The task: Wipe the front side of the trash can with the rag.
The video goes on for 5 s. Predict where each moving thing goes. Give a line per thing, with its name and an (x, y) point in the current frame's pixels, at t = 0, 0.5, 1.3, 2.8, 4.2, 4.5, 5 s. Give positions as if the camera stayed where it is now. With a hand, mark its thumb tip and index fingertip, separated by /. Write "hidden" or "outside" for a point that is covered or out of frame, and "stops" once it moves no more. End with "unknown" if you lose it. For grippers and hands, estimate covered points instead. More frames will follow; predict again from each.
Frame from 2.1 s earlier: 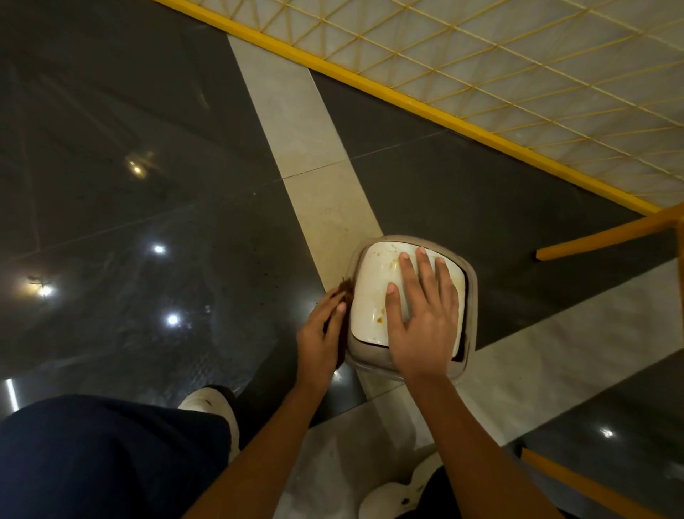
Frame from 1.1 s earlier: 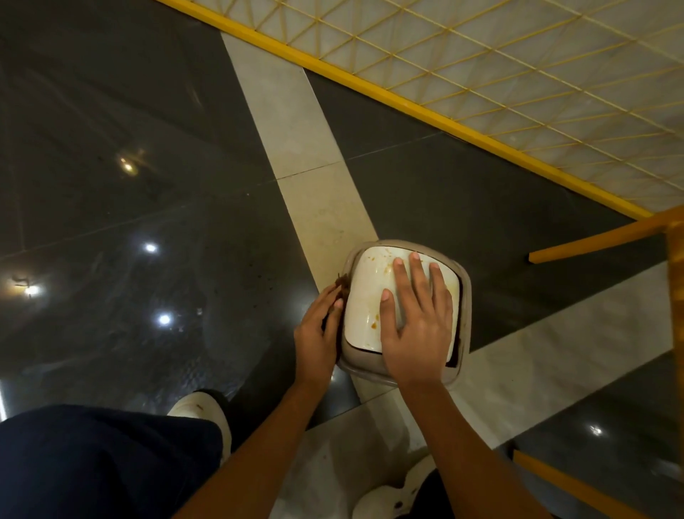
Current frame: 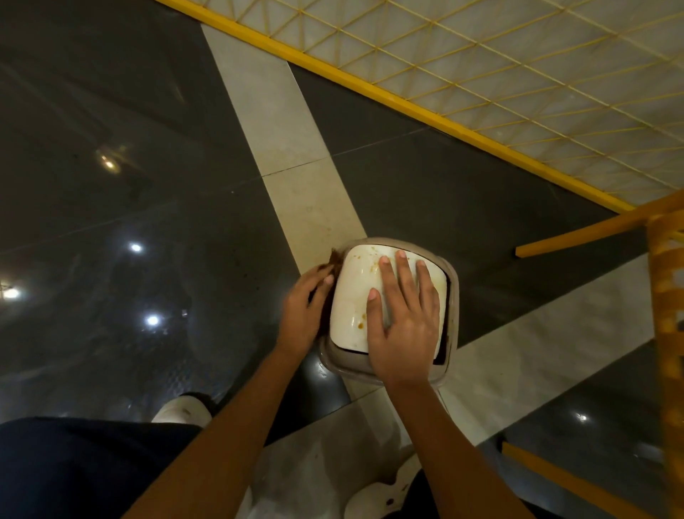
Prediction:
dark brown rag: (332, 270) (330, 283) (341, 252) (358, 243) (341, 267) (342, 254) (337, 292)
left hand: (329, 279)/(332, 266) (327, 293)/(329, 278) (336, 256)/(339, 245) (354, 245)/(358, 233) (337, 274)/(336, 263) (342, 259)/(343, 248) (335, 301)/(331, 284)

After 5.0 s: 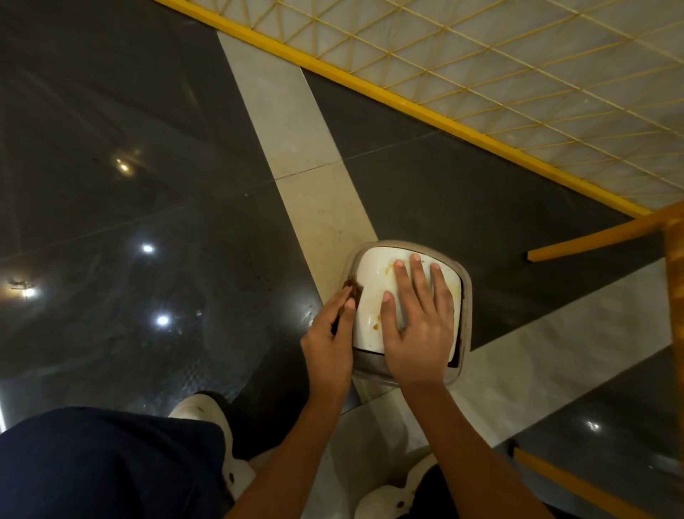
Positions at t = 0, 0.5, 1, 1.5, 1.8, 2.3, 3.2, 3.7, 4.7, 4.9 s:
dark brown rag: (352, 293) (348, 301) (350, 327) (349, 328) (348, 325) (356, 315) (357, 275) (359, 267) (372, 249) (374, 240)
left hand: (350, 302)/(346, 286) (346, 308)/(343, 295) (347, 341)/(338, 322) (348, 342)/(339, 322) (348, 334)/(339, 316) (351, 323)/(344, 307) (356, 279)/(354, 270) (355, 270)/(356, 262) (367, 253)/(368, 240) (370, 240)/(375, 231)

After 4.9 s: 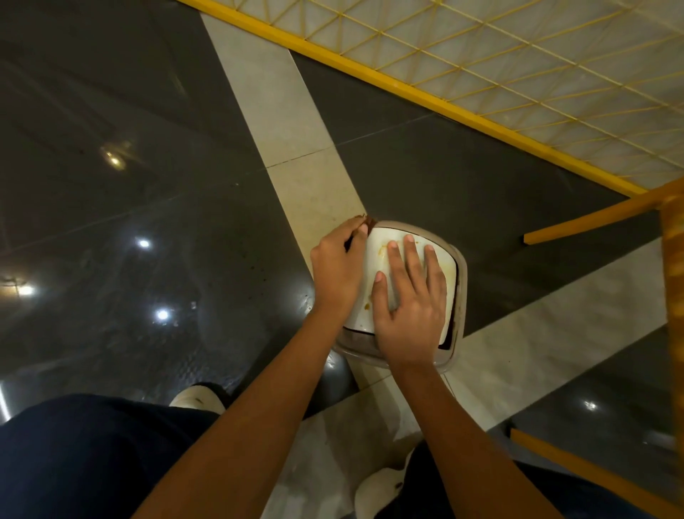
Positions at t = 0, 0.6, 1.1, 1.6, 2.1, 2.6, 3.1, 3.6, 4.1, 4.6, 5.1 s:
dark brown rag: (366, 226) (348, 255) (353, 278) (340, 287) (352, 268) (352, 236) (376, 223) (370, 223) (360, 226) (348, 256) (339, 265)
left hand: (361, 225)/(366, 216) (347, 255)/(349, 249) (350, 284)/(344, 268) (337, 293)/(332, 281) (348, 272)/(345, 259) (350, 234)/(353, 229) (369, 221)/(375, 213) (363, 218)/(369, 212) (356, 227)/(360, 221) (347, 257)/(346, 250) (336, 264)/(338, 252)

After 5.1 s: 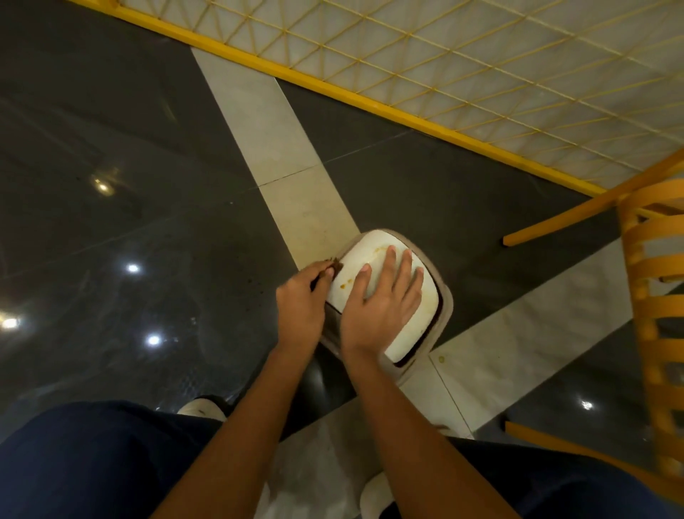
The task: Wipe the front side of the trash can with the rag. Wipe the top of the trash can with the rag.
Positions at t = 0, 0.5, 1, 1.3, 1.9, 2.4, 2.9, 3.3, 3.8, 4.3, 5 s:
dark brown rag: (333, 269) (333, 240) (403, 254) (398, 243) (355, 253) (324, 259) (315, 261) (321, 258) (341, 248) (340, 242) (403, 249)
small trash can with white lid: (385, 303) (368, 315) (370, 315) (367, 314) (364, 310) (367, 312) (368, 311) (368, 311) (366, 312) (366, 313) (365, 306)
left hand: (330, 267)/(332, 257) (346, 207)/(346, 209) (309, 250)/(298, 237) (311, 261)/(301, 256) (312, 257)/(308, 252) (305, 264)/(308, 253) (305, 264)/(313, 255) (304, 262)/(312, 253) (306, 260)/(308, 248) (306, 263)/(307, 250) (316, 242)/(323, 232)
right hand: (368, 267)/(392, 250) (387, 247)/(394, 224) (400, 237)/(397, 214) (389, 241)/(395, 218) (361, 256)/(352, 239) (316, 264)/(318, 243) (309, 263)/(312, 244) (319, 266)/(318, 244) (344, 243)/(338, 232) (339, 237)/(340, 231) (407, 235)/(405, 222)

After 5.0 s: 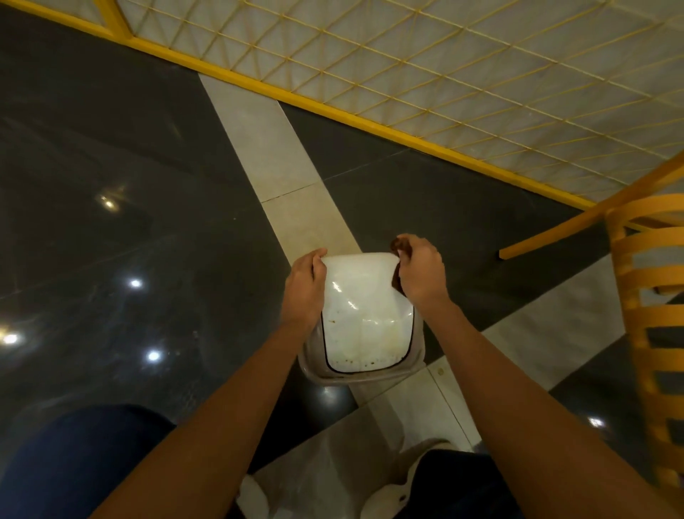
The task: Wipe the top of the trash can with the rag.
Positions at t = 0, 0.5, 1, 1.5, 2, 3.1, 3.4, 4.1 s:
dark brown rag: (399, 262) (404, 273) (405, 281) (402, 282) (385, 276) (377, 273) (392, 265) (406, 293)
left hand: (315, 256)/(322, 247) (335, 252)/(321, 245) stops
right hand: (402, 249)/(400, 237) (408, 266)/(411, 245) (409, 279)/(406, 255) (406, 281)/(402, 258) (372, 311)/(380, 273) (372, 304)/(377, 270) (400, 258)/(393, 243) (415, 296)/(420, 267)

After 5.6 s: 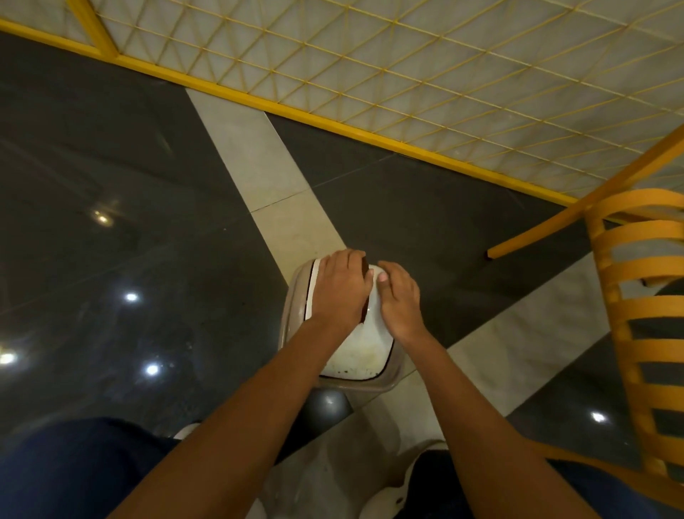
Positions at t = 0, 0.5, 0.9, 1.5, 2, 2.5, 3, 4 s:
dark brown rag: (364, 280) (330, 273) (331, 277) (323, 270) (317, 273) (324, 285) (349, 306) (360, 304)
left hand: (370, 266)/(358, 245) (335, 289)/(332, 262) (333, 299)/(333, 274) (317, 305)/(324, 267) (321, 295)/(320, 266) (334, 322)/(332, 287) (343, 355)/(355, 311) (357, 348)/(367, 305)
right hand: (381, 271)/(378, 260) (373, 276)/(376, 262) (372, 277)/(374, 262) (371, 279)/(370, 262) (370, 280)/(371, 262) (370, 281)/(371, 262) (370, 281)/(369, 262) (394, 265)/(373, 261)

